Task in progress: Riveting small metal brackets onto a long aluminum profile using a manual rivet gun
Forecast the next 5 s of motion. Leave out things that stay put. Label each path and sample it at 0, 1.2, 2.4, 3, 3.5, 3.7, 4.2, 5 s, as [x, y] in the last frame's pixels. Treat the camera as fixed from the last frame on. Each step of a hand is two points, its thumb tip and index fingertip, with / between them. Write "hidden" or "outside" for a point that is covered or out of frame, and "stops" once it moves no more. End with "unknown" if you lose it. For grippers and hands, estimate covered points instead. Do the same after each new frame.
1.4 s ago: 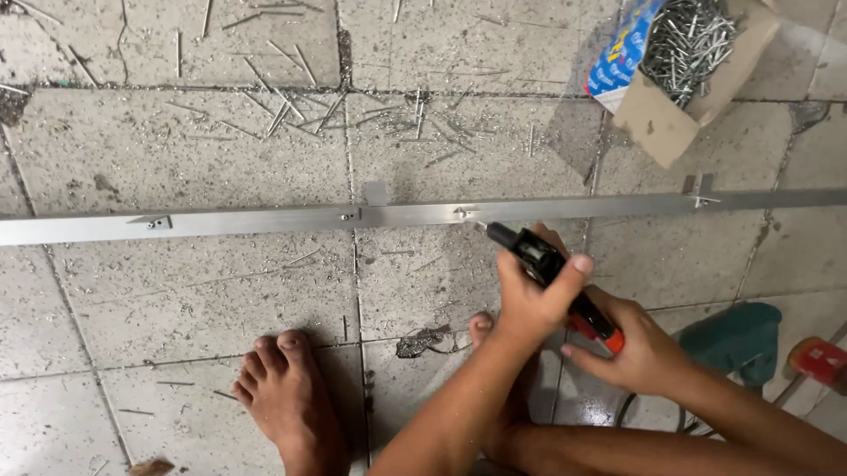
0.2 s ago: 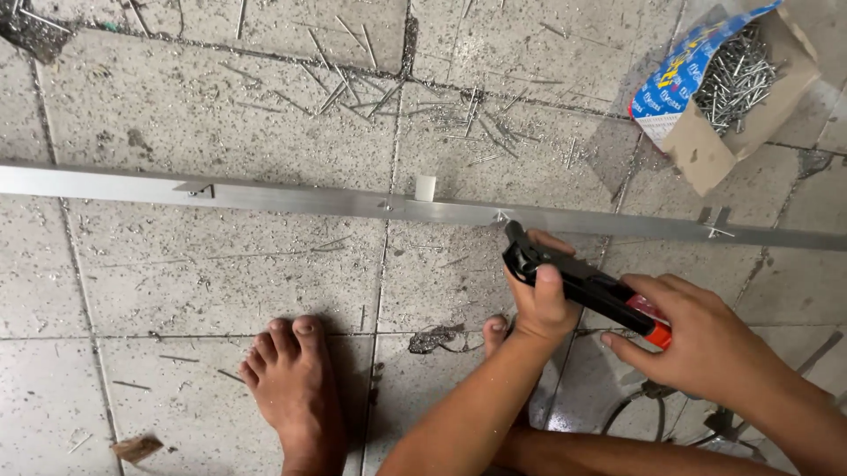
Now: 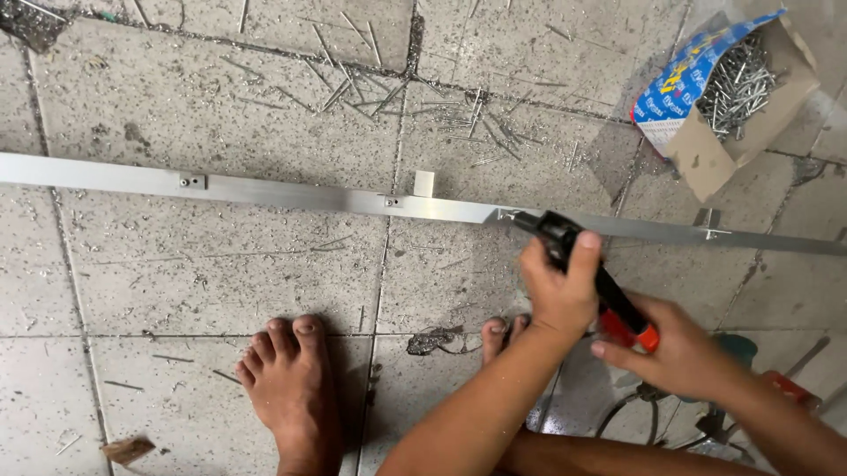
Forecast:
black rivet gun with red handles: [590, 275] [571, 279] [568, 274] [582, 281] [562, 286] [567, 283] [577, 282] [599, 257]
long aluminum profile with brackets: [418, 208] [418, 208] [418, 208] [418, 208] [418, 208] [424, 197] [433, 207] [432, 191]
left hand: [586, 239]/[575, 259] [565, 258]/[578, 257] [548, 249]/[587, 268] [548, 269]/[549, 245] [526, 214]/[562, 201] [526, 205]/[535, 216] [513, 198]/[527, 214] [536, 186]/[531, 172]
right hand: [595, 350]/[595, 318] [592, 334]/[588, 285] [606, 307]/[595, 289] [606, 337]/[606, 276] [603, 338]/[605, 274] [611, 337]/[607, 270] [625, 326]/[618, 254] [672, 276]/[634, 210]

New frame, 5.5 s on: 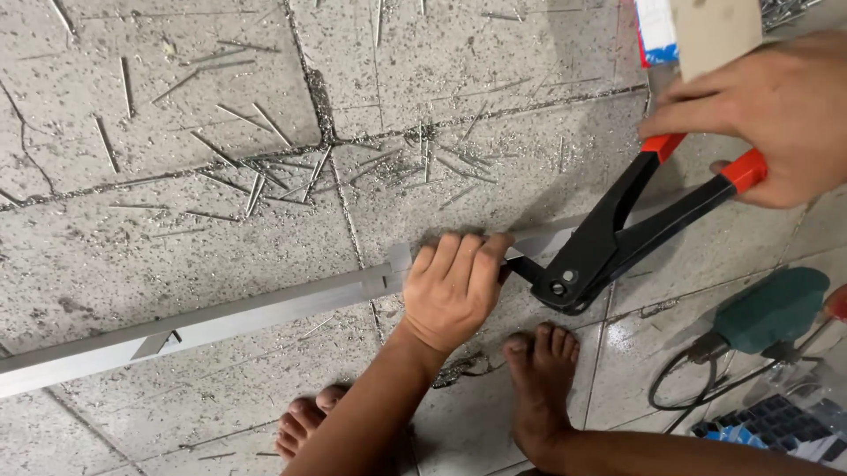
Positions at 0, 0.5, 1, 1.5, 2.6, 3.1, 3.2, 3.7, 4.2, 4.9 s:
black rivet gun with red handles: [622, 235] [621, 236] [678, 290] [814, 165] [531, 407] [548, 400] [558, 400] [531, 395] [520, 383] outside
long aluminum profile with brackets: [397, 276] [396, 279] [395, 278] [412, 280] [450, 263] stops
blue cardboard box of rivets: [721, 20] [703, 14] [739, 8] stops
small silver blind rivet: hidden hidden hidden hidden hidden hidden hidden [778, 198] [674, 330] outside
left hand: [498, 243]/[501, 238] [498, 240]/[496, 239] [509, 273]/[495, 223] [555, 282]/[526, 250] [572, 386]/[554, 368] [592, 399]/[595, 382] [610, 404]/[605, 383] [567, 404]/[571, 379] [567, 374]/[564, 359] outside
right hand: [730, 169]/[641, 128] [702, 168]/[676, 140] [527, 340]/[538, 341] [513, 346]/[528, 334] unknown

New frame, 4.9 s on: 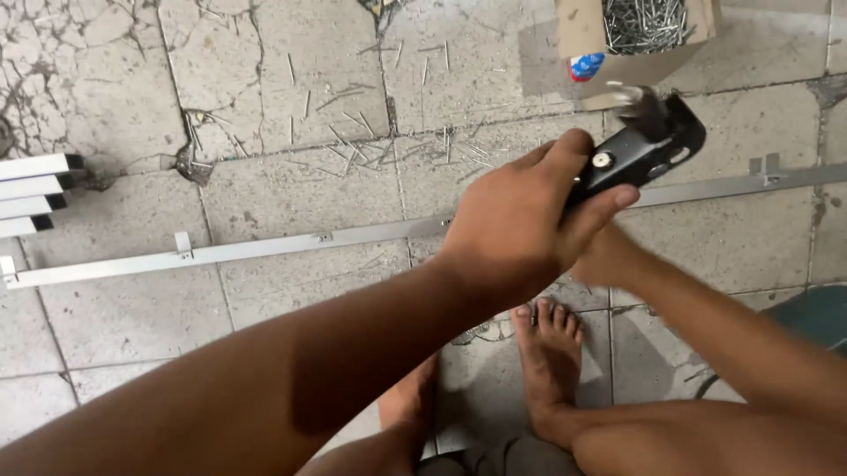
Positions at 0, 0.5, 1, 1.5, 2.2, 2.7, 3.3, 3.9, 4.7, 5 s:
black rivet gun with red handles: [602, 172] [546, 267] [492, 264] [500, 263] [501, 264] [508, 266] [499, 261] stops
small silver blind rivet: [617, 89] [459, 206] [432, 220] hidden hidden hidden [437, 220] stops
left hand: [628, 193]/[583, 170] [495, 268]/[495, 214] [439, 220]/[425, 212] [434, 222]/[425, 210] [421, 213]/[426, 207] [428, 214]/[426, 210] [460, 251]/[495, 233] [448, 235]/[493, 231] [447, 234]/[508, 242] [471, 249]/[511, 237]
right hand: [541, 322]/[523, 295] [529, 327]/[548, 325] [512, 291]/[521, 311] [516, 294]/[526, 310] [518, 298]/[527, 296] [527, 293]/[541, 293] [534, 291]/[553, 284] [543, 319]/[551, 261] [543, 305]/[557, 277] [545, 297]/[553, 269]

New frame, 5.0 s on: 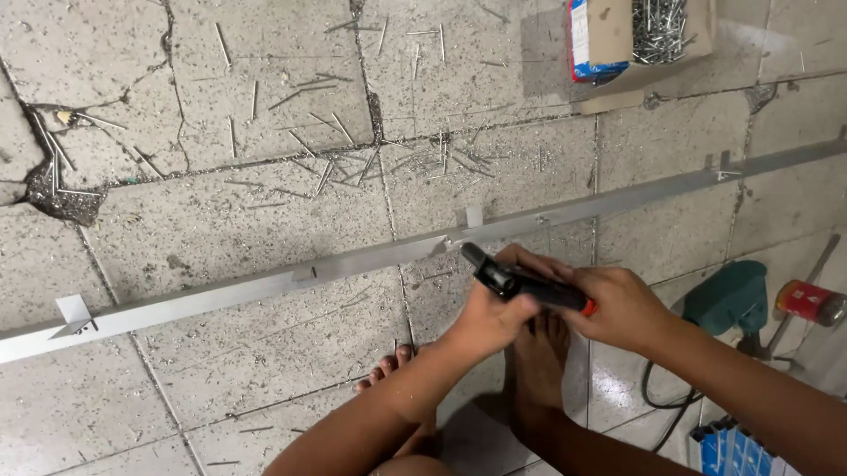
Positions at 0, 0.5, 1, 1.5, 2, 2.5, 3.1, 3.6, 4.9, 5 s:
black rivet gun with red handles: [532, 287] [512, 355] [521, 376] [508, 380] [502, 370] [507, 371] [514, 367] [511, 365] [552, 261] [556, 257]
long aluminum profile with brackets: [471, 235] [471, 235] [455, 218] [453, 225] stops
small silver blind rivet: hidden hidden hidden hidden hidden hidden [533, 309] [530, 305] [460, 224] [459, 225]
left hand: [547, 304]/[560, 272] [521, 388]/[514, 345] [523, 409]/[497, 364] [508, 414]/[489, 367] [503, 399]/[484, 353] [510, 401]/[478, 365] [514, 390]/[493, 355] [508, 383]/[495, 348] [539, 221]/[531, 226] [536, 219]/[529, 225]
right hand: [559, 312]/[561, 281] [579, 254]/[575, 199] [548, 217]/[546, 219] [664, 43]/[661, 32] [647, 44]/[648, 53] [511, 330]/[523, 321] [537, 304]/[522, 311] [536, 301]/[533, 314] [580, 321]/[575, 289] [590, 316]/[589, 290]

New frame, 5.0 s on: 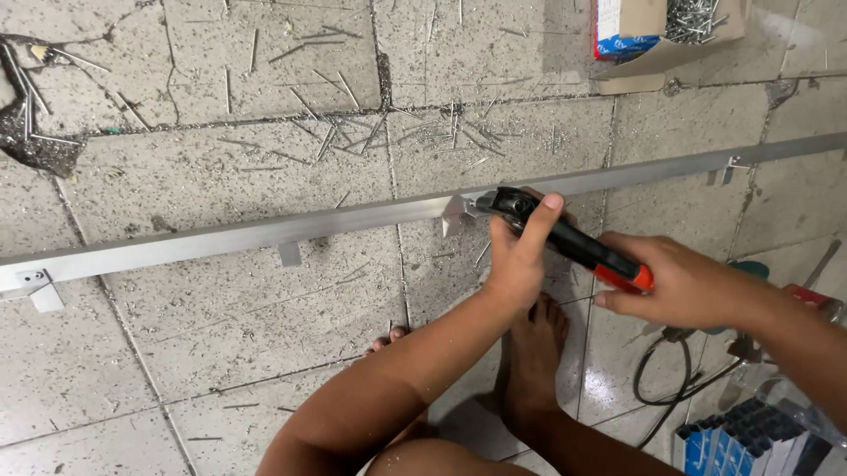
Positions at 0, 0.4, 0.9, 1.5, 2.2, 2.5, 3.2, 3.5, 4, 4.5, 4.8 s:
black rivet gun with red handles: [569, 241] [570, 222] [563, 228] [550, 232] [554, 245] [567, 260] [547, 229] [631, 163] [527, 241] [479, 337] [475, 337]
long aluminum profile with brackets: [457, 204] [457, 204] [457, 204] [457, 204] [457, 204] [457, 204] [455, 205] [513, 181] [579, 164] stops
small silver blind rivet: [468, 202] [469, 205] [467, 211] [473, 200] [472, 209] [478, 215] [532, 194] [559, 183] [601, 166] stops
left hand: [554, 198]/[544, 206] [555, 197]/[561, 207] [545, 207]/[563, 213] [538, 200]/[568, 227] [515, 211]/[573, 237] [518, 220]/[568, 248] [450, 249]/[436, 200] [508, 249]/[505, 196] [537, 209]/[517, 179] [477, 357]/[459, 321] [476, 356]/[451, 333]
right hand: [598, 304]/[598, 278] [615, 276]/[598, 240] [598, 270]/[587, 232] [579, 271]/[589, 269] [583, 292]/[599, 288] [611, 333]/[612, 311] [575, 286]/[594, 285] [634, 230]/[645, 250] [555, 332]/[585, 360] [517, 295]/[518, 295] [525, 323]/[524, 306]

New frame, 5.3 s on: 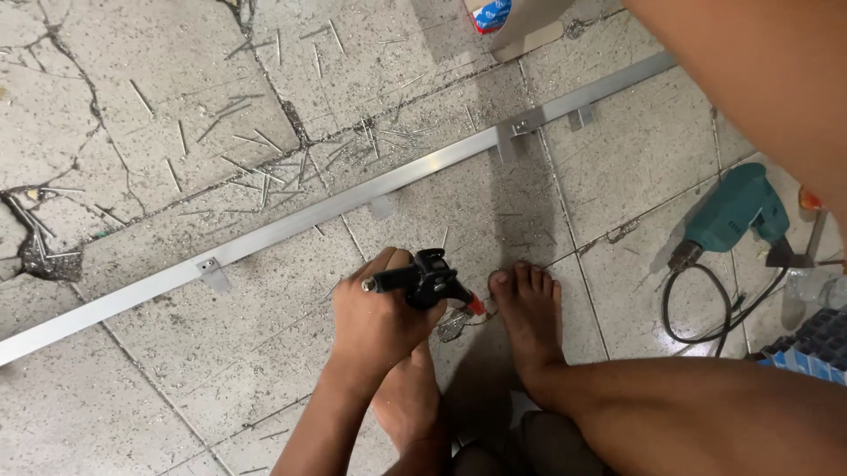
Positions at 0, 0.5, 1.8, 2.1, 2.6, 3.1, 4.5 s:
black rivet gun with red handles: [426, 288] [429, 325] [455, 238] [498, 224] [469, 219] [455, 208] [447, 234]
long aluminum profile with brackets: [508, 130] [508, 130] [508, 130] [505, 131] [523, 113] [527, 109] [532, 106]
small silver blind rivet: hidden [444, 285] [332, 196] [414, 188] [387, 182] [375, 175] [359, 183]
left hand: [436, 289]/[408, 285] [455, 304]/[452, 303] [457, 242]/[423, 211] [341, 226]/[325, 196] [350, 185]/[339, 176] [369, 200]/[354, 169] [372, 182]/[367, 177]
right hand: [504, 293]/[504, 281] [447, 290]/[440, 290] [476, 333]/[457, 288] [503, 287]/[508, 264] [496, 235]/[493, 262] [485, 237]/[500, 255] [433, 245]/[431, 196]

